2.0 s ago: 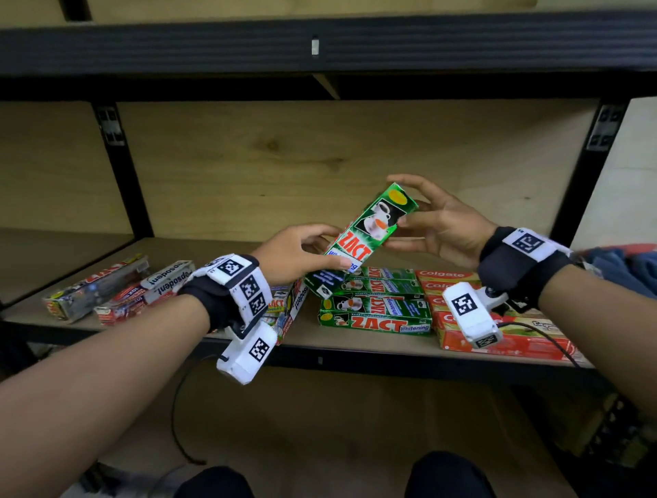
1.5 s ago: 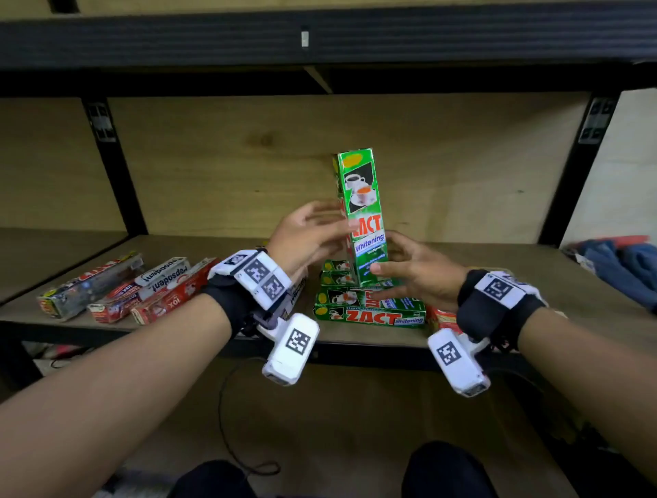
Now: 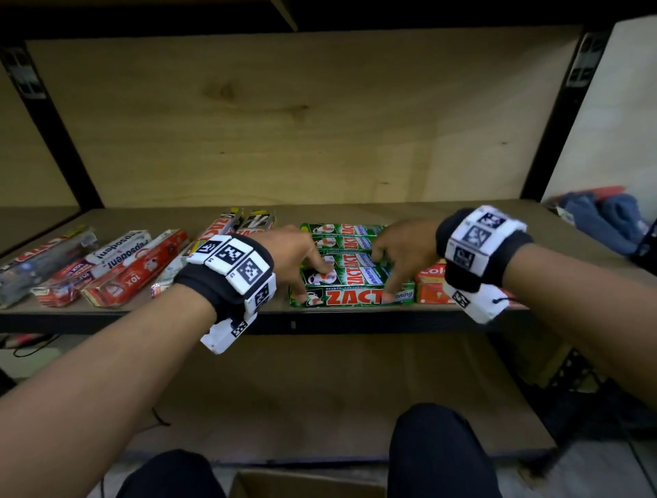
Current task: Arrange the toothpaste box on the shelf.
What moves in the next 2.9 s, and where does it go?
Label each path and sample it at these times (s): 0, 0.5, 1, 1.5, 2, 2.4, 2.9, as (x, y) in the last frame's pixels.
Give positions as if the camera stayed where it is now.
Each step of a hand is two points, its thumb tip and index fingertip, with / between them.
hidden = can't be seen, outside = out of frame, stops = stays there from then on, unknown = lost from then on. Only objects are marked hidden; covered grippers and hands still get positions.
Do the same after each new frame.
silver Zact toothpaste box 1: (216, 230) (216, 230) (216, 230) (210, 239) (205, 248) (203, 246) (141, 218)
silver Zact toothpaste box 2: (257, 223) (257, 223) (257, 223) (257, 223) (238, 252) (230, 250) (207, 232)
left hand: (307, 299)/(333, 270) (309, 298)/(334, 269) (322, 304)/(338, 267) (290, 248)/(292, 234) (224, 244)/(205, 231) (222, 250)/(207, 236) (146, 229)/(140, 215)
right hand: (379, 301)/(384, 268) (333, 243)/(327, 228) (318, 248)/(318, 235) (319, 239)/(323, 232) (225, 236)/(252, 235) (215, 247)/(241, 245) (200, 230)/(214, 233)

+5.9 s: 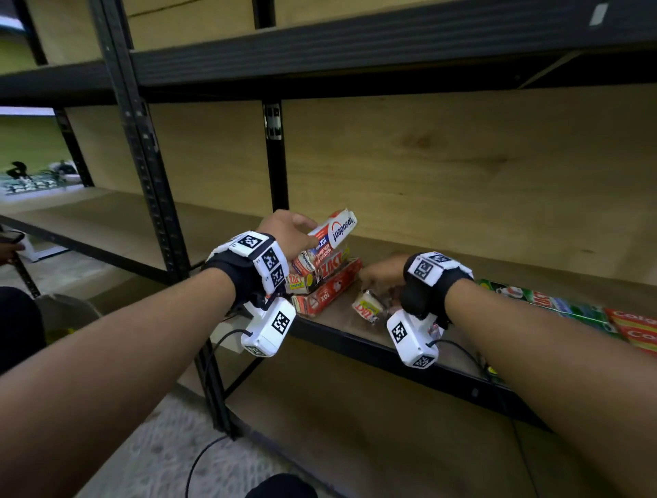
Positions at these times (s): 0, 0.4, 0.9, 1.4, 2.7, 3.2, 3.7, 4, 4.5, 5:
white and red Pepsodent box 1: (323, 241) (288, 238) (283, 239) (285, 226) (340, 237) (341, 233) (388, 229) (406, 255) (389, 313) (399, 320)
white and red Pepsodent box 2: (421, 338) (421, 338) (421, 338) (421, 338) (403, 299) (392, 290) (411, 305) stops
silver Zact toothpaste box 3: (374, 303) (327, 252) (298, 257) (312, 249) stops
left hand: (317, 241)/(319, 228) (281, 234)/(283, 223) (273, 234)/(277, 225) (270, 220)/(277, 209) (323, 232)/(322, 223) (322, 232)/(321, 224) (369, 250)/(370, 233) (369, 251)/(363, 238) (356, 293)/(349, 278) (351, 308)/(380, 277)
right hand: (363, 284)/(367, 288) (315, 223)/(337, 226) (299, 248)/(304, 248) (365, 267)/(374, 261) (411, 317)/(417, 289) (421, 312)/(412, 290) (383, 237)/(382, 241) (420, 261)/(399, 249) (414, 340)/(409, 311) (418, 339)/(404, 298)

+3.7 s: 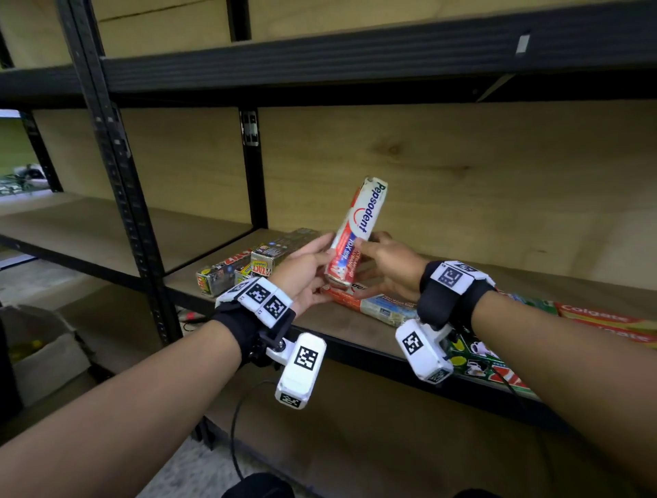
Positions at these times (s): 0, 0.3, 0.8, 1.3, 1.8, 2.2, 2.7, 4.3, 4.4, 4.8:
white and red Pepsodent box 1: (356, 232) (373, 257) (359, 312) (370, 319) (385, 309) (388, 301) (394, 294) (394, 292) (395, 292) (388, 289)
white and red Pepsodent box 2: (372, 305) (372, 305) (372, 305) (374, 300) (388, 289) (393, 284) (398, 277) (397, 276) (398, 276) (389, 271)
left hand: (339, 252)/(341, 236) (339, 253)/(334, 240) (328, 293)/(323, 280) (325, 309)/(353, 278) (347, 310)/(362, 287) (352, 305)/(366, 281) (365, 294)/(369, 276) (366, 281)/(371, 270) (362, 277)/(370, 271) (349, 260)/(353, 257)
right hand: (352, 240)/(353, 244) (387, 262)/(369, 251) (382, 336)/(379, 310) (387, 335)/(375, 298) (405, 331)/(386, 301) (413, 316)/(389, 289) (422, 299)/(408, 280) (418, 303)/(403, 280) (417, 304)/(402, 280) (419, 301)/(408, 278)

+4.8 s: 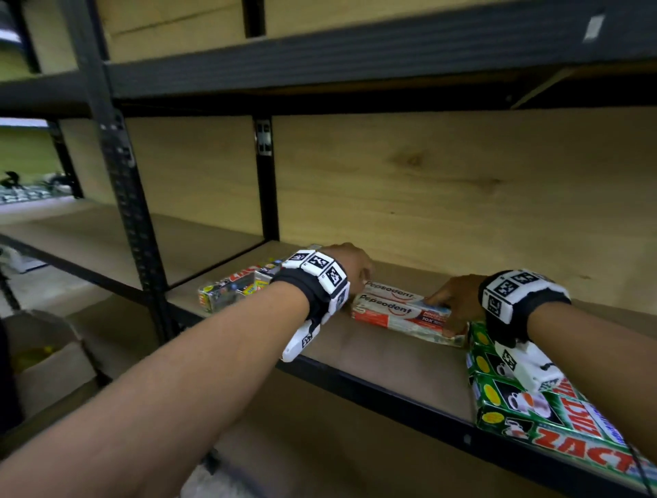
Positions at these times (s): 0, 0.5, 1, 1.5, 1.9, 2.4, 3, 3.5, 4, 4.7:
white and red Pepsodent box 3: (336, 294) (336, 294) (290, 323) (275, 337) (275, 337) (275, 337) (275, 337) (289, 333) (302, 329) (320, 324)
white and red Pepsodent box 4: (249, 315) (249, 315) (249, 315) (249, 315) (249, 315) (249, 315) (249, 315) (249, 315) (279, 289) (285, 289)
silver Zact toothpaste box 1: (251, 300) (254, 298) (257, 296) (272, 293) (299, 307) stops
silver Zact toothpaste box 2: (297, 301) (297, 301) (277, 303) (300, 310) (301, 285) (255, 285) (242, 292) (256, 289) stops
silver Zact toothpaste box 3: (269, 272) (296, 271) (245, 250) (239, 268) (238, 268) (231, 269) (231, 270) (244, 261) (233, 266) (233, 266)
left hand: (363, 283)/(368, 278) (291, 274)/(288, 258) (240, 256)/(240, 238) (228, 273)/(229, 260) (223, 269)/(226, 262) (227, 269)/(228, 262) (219, 265)/(223, 263) (229, 271)/(228, 262) (277, 300)/(261, 299) (266, 310)/(254, 302)
right hand: (442, 332)/(429, 304) (338, 305)/(328, 295) (270, 282)/(292, 273) (287, 302)/(290, 310) (281, 271)/(293, 279) (234, 271)/(245, 276) (233, 295)/(242, 289) (274, 276)/(268, 270) (310, 303)/(318, 311) (310, 310)/(316, 310)

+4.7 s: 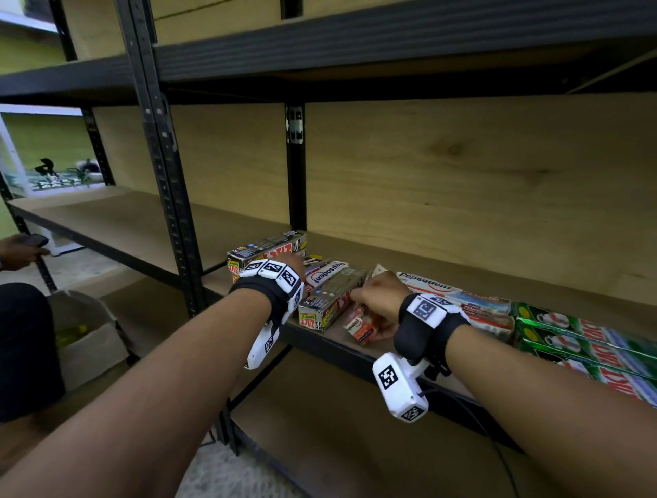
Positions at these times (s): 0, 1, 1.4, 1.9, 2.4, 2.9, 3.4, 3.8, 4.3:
white and red Pepsodent box 1: (474, 317) (474, 317) (474, 317) (474, 317) (474, 317) (474, 317) (474, 317) (454, 312) (443, 305)
white and red Pepsodent box 3: (368, 313) (432, 325) (446, 332) (470, 349) (470, 349) (470, 349) (470, 349) (472, 340) (462, 338)
white and red Pepsodent box 4: (320, 277) (342, 244) (374, 228) (420, 228) (432, 318) (432, 368) (434, 361) (440, 358) (448, 365)
left hand: (300, 298)/(288, 290) (321, 245)/(319, 239) (365, 247)/(355, 235) (407, 260)/(403, 241) (361, 293)/(370, 283) (398, 355)/(399, 326) (387, 364)/(396, 324) (409, 359)/(400, 326) (415, 361)/(417, 333)
right hand: (350, 299)/(354, 300) (423, 327)/(420, 300) (424, 305)/(421, 288) (420, 259)/(417, 222) (470, 308)/(441, 305) (432, 361)/(431, 346) (477, 391)/(438, 352) (441, 318)/(445, 319) (444, 309)/(439, 288)

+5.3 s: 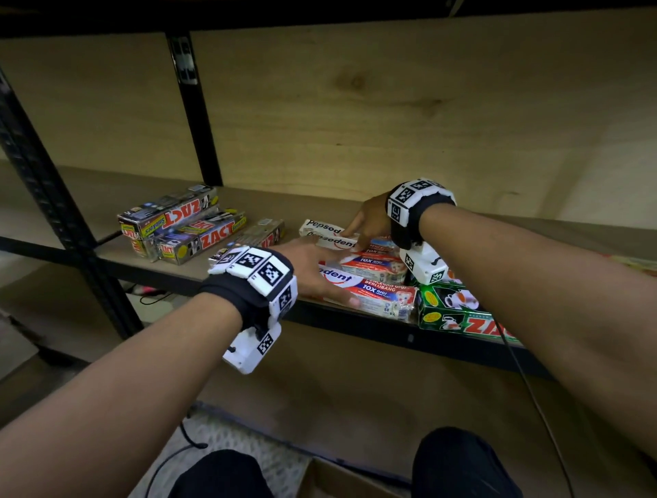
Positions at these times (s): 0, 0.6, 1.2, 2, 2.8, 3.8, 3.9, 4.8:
green Zact toothpaste box: (480, 316) (519, 329) (491, 317) (491, 313) (486, 309) (485, 316) stops
white and red Pepsodent box 2: (344, 232) (358, 236) stops
white and red Pepsodent box 4: (361, 293) (358, 293) (357, 292) (360, 291) (348, 291) (343, 290) (345, 289) (347, 286)
silver Zact toothpaste box 1: (251, 239) (251, 239) (251, 239) hidden hidden hidden hidden (230, 247)
left hand: (360, 299)/(350, 253) (366, 300)/(354, 254) (374, 299)/(366, 260) (381, 299)/(380, 261) (346, 255)/(337, 232) (346, 285)/(344, 241) (345, 284)/(343, 241) (257, 234)/(255, 228)
right hand: (354, 248)/(342, 235) (463, 321)/(434, 262) (441, 325)/(436, 271) (431, 323)/(432, 269) (429, 322)/(431, 267) (428, 253)/(427, 234) (427, 253)/(425, 236) (365, 237)/(367, 236)

